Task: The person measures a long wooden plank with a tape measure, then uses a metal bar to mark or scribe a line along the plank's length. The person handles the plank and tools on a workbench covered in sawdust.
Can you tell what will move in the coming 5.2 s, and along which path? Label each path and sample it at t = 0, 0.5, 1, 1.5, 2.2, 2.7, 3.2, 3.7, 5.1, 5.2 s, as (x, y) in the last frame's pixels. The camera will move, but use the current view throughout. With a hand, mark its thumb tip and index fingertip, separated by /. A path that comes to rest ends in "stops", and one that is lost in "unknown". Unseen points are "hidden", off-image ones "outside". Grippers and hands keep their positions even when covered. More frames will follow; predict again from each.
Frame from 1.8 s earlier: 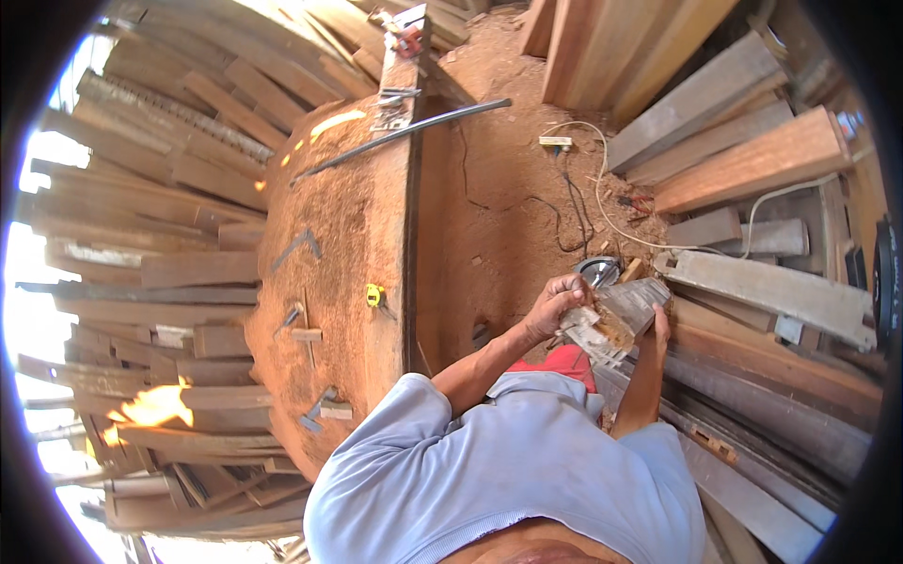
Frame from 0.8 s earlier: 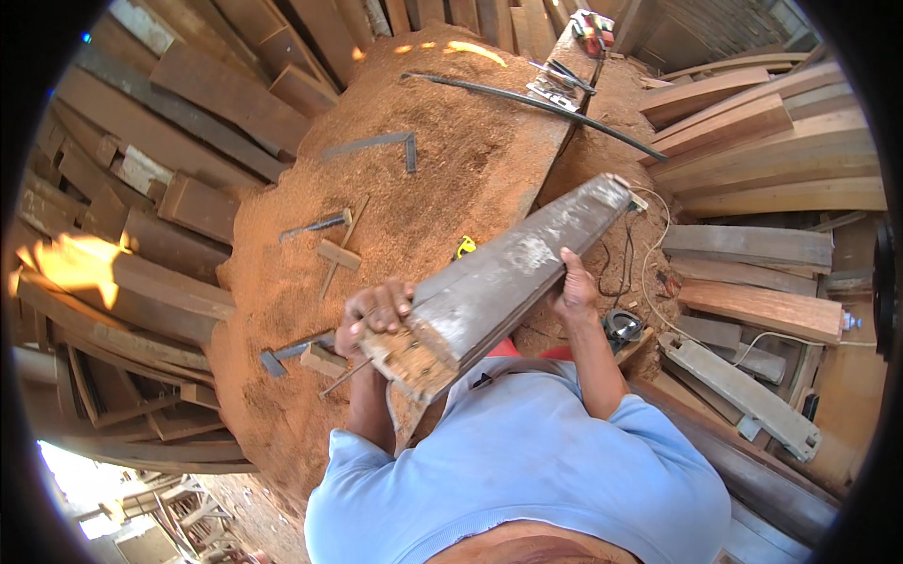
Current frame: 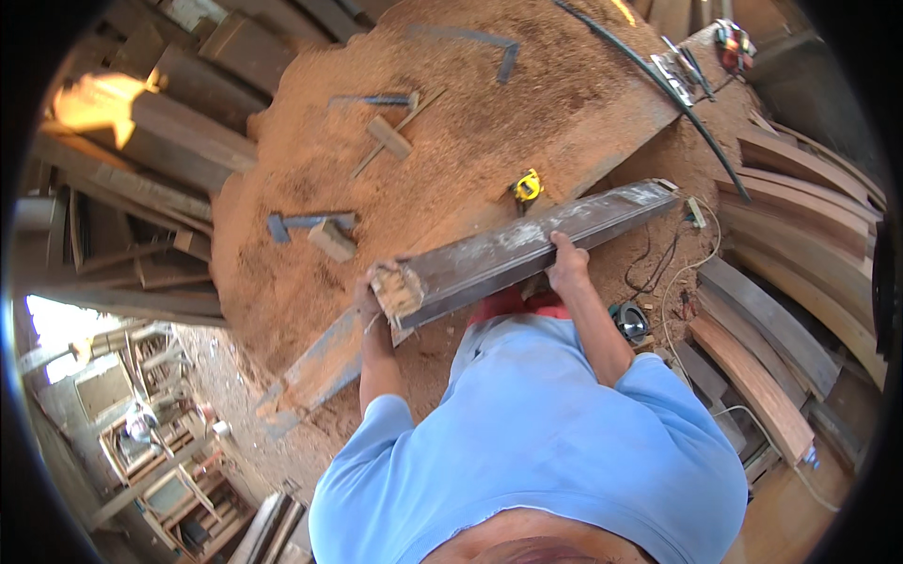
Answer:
long dark wooden plank: (522, 247) (532, 229) (529, 228) (532, 235) (543, 247) (501, 222) (481, 220) (481, 225) (466, 224) (466, 224)
yellow tape measure: (528, 186) (528, 186) (528, 186) (528, 186) (528, 186) (528, 186) (528, 186) hidden (474, 237) (474, 238)
left hand: (367, 273)/(392, 267) (364, 243)/(383, 236) (342, 250)/(365, 233) (355, 232)/(375, 228) (369, 260)/(375, 257) (328, 332)/(330, 317) (349, 353)/(349, 344) (350, 352)/(354, 349) (435, 277)/(431, 267) (435, 279)/(431, 270)
right hand: (553, 232)/(557, 235) (537, 219)/(539, 222) (521, 212)/(525, 223) (594, 222)/(584, 244) (668, 206)/(662, 209) (606, 149)/(604, 145) (548, 167)/(551, 163) (534, 204)/(539, 183) (410, 252)/(407, 263) (410, 256)/(406, 266)

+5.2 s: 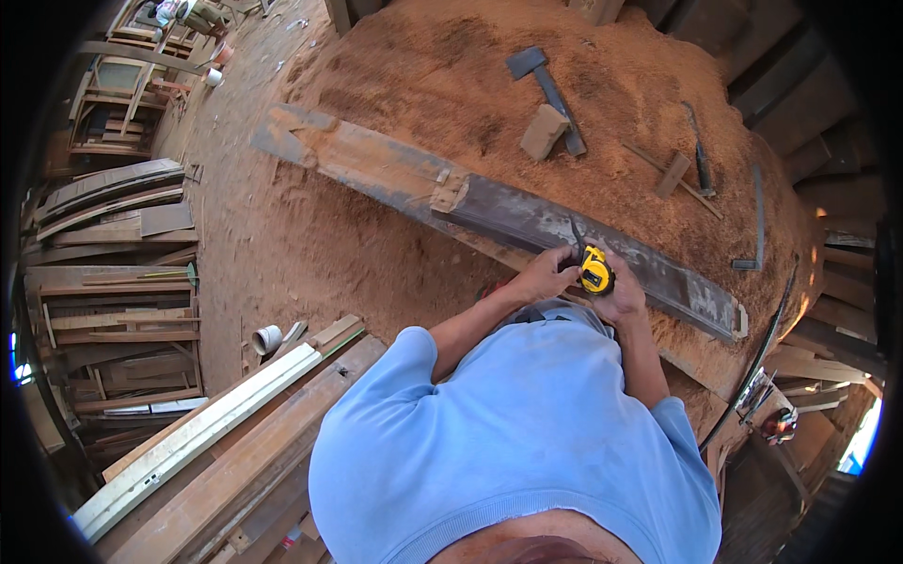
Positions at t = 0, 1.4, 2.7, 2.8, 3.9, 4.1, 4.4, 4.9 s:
yellow tape measure: (595, 272) (598, 252) (681, 306) (711, 320) (717, 327) (714, 321) (704, 307) (703, 309)
left hand: (580, 273)/(581, 262) (491, 203)/(488, 207) (460, 195)/(457, 197) (454, 192)/(451, 197) (462, 232)/(449, 196) (466, 201)/(455, 205) (479, 203)/(473, 205) (478, 206)/(471, 208)
right hand: (608, 251)/(586, 242) (584, 258)/(586, 243) (690, 316)/(696, 297) (716, 329)/(722, 311) (722, 333)/(728, 314) (714, 330)/(717, 310) (703, 316)/(702, 299) (703, 317)/(701, 302)

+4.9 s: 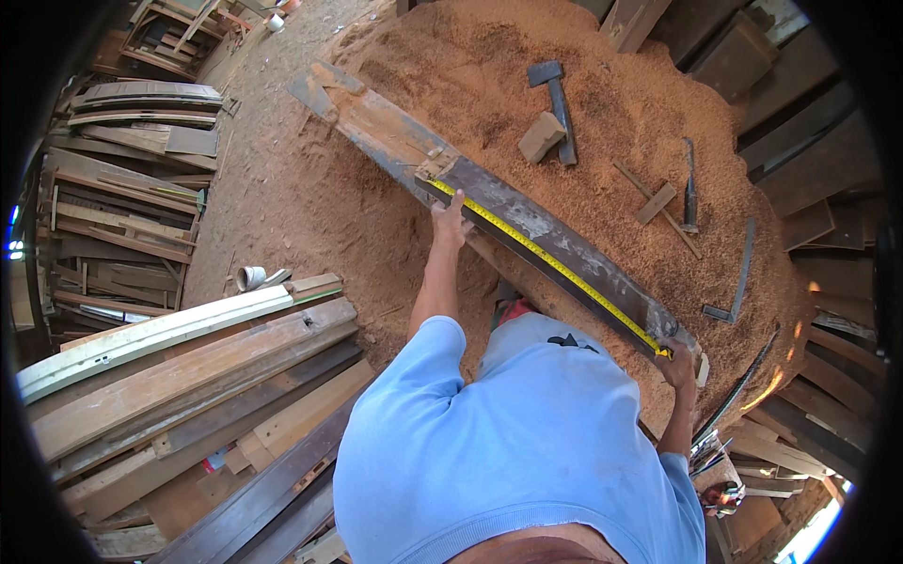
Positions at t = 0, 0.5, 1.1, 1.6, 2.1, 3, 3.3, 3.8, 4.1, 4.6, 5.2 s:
long dark wooden plank: (560, 254) (560, 254) (560, 254) (560, 254) (560, 254) (564, 272) (558, 276) (546, 286) (558, 289) (556, 289) (582, 304)
yellow tape measure: (665, 352) (664, 354) (671, 376) (683, 388) (681, 387) (688, 385) (687, 389) (683, 398) (686, 399) (684, 406) (678, 412)
left hand: (461, 191)/(456, 194) (457, 193)/(453, 196) (432, 181)/(431, 185) (424, 181)/(427, 184) (424, 181)/(426, 184) (482, 201)/(480, 205) (474, 211)/(479, 210) (468, 225)/(464, 234) (507, 244)/(485, 227) (587, 287)/(572, 259) (587, 317)/(595, 290)
right hand: (660, 357)/(661, 342) (658, 358)/(660, 341) (669, 381)/(681, 363) (681, 395)/(691, 379) (682, 394)/(688, 377) (683, 385)/(686, 379) (685, 388)/(687, 383) (681, 399)/(681, 396) (687, 396)/(688, 393) stops

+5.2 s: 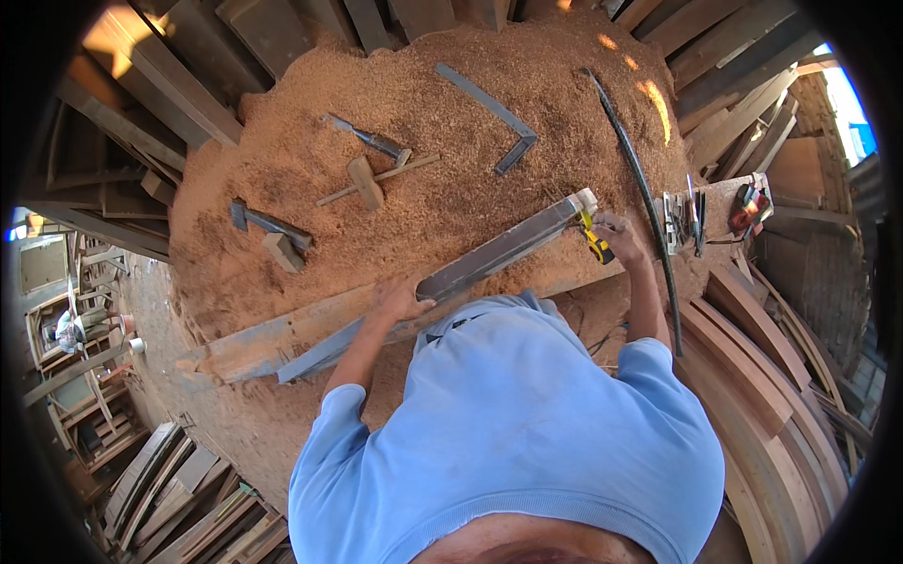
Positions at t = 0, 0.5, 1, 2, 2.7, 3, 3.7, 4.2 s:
long dark wooden plank: (444, 283) (443, 284) (439, 285) (427, 281) (429, 271) stops
yellow tape measure: (600, 247) (544, 285) (513, 313) (438, 330) (398, 340) (410, 331) (414, 326) (523, 270)
left hand: (435, 306)/(422, 279) (436, 309)/(415, 284) (426, 319)/(408, 286) (413, 328)/(400, 309) (329, 375)/(333, 371) (320, 373)/(321, 370) (321, 370)/(320, 368) (310, 373)/(306, 372)
right hand: (595, 228)/(593, 226) (535, 262)/(528, 264) (505, 301)/(501, 299) (429, 319)/(422, 300) (396, 356)/(387, 337) (408, 346)/(400, 327) (408, 344)/(401, 326) (523, 288)/(514, 268)

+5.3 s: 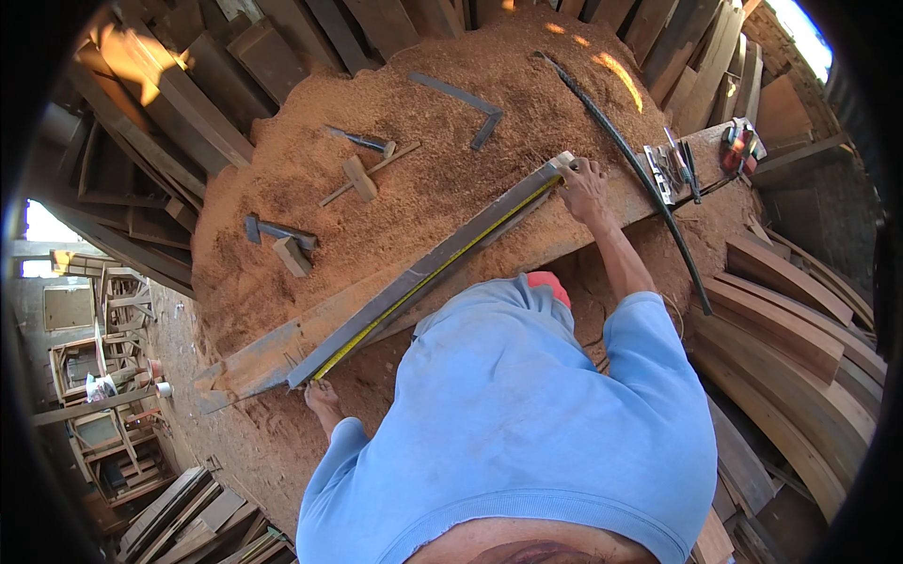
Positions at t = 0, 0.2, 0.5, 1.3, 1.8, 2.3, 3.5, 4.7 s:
long dark wooden plank: (430, 265) (430, 265) (430, 265) (430, 265) (442, 257) (438, 276) (416, 276) (421, 276)
yellow tape measure: (566, 175) (567, 184) (566, 183) (536, 274) (568, 294) (551, 259) (495, 232) (432, 253)
left hand: (310, 380)/(310, 377) (310, 379)/(308, 377) (309, 378)/(308, 377) (420, 266)/(399, 250) (438, 262)/(418, 241) (437, 277)/(425, 253) (397, 270)/(371, 259) (315, 360)/(299, 361)
right hand: (563, 192)/(562, 171) (566, 197)/(566, 175) (563, 198)/(567, 175) (531, 280)/(526, 273) (564, 289)/(563, 284) (546, 258)/(545, 255) (490, 236)/(488, 232) (448, 255)/(438, 242)

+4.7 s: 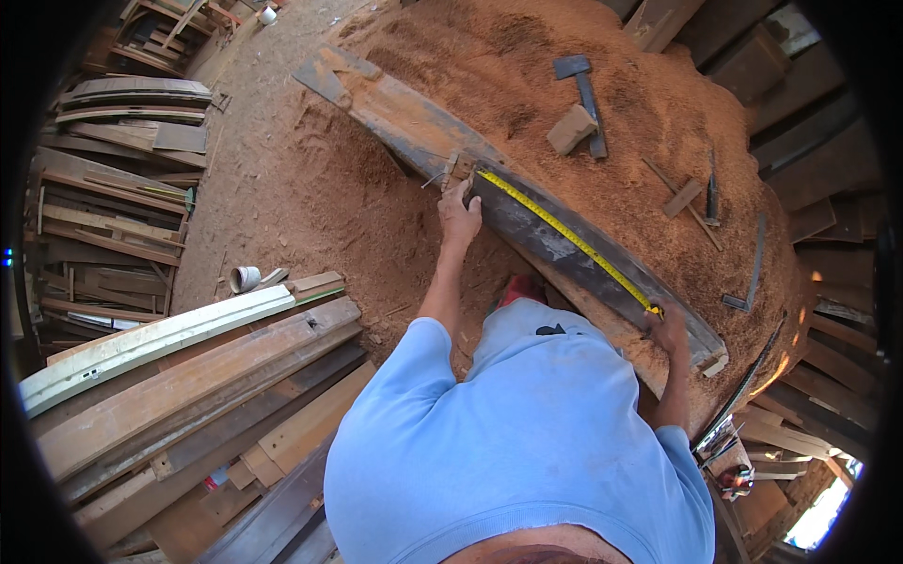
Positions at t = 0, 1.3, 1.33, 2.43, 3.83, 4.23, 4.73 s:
yellow tape measure: (656, 312) (658, 308) (658, 308) (726, 365) (719, 362) (715, 359) (641, 351)
left hand: (476, 200)/(462, 181) (473, 192)/(467, 178) (473, 192)/(466, 178) (586, 248)/(595, 231) (623, 268)/(623, 262) (624, 269)/(624, 262) (607, 305)/(610, 293)
right hand: (648, 316)/(653, 300) (650, 312)/(654, 294) (649, 312)/(654, 295) (715, 364)/(722, 351) (711, 363)/(720, 350) (706, 362)/(716, 352) (634, 358)/(640, 342)

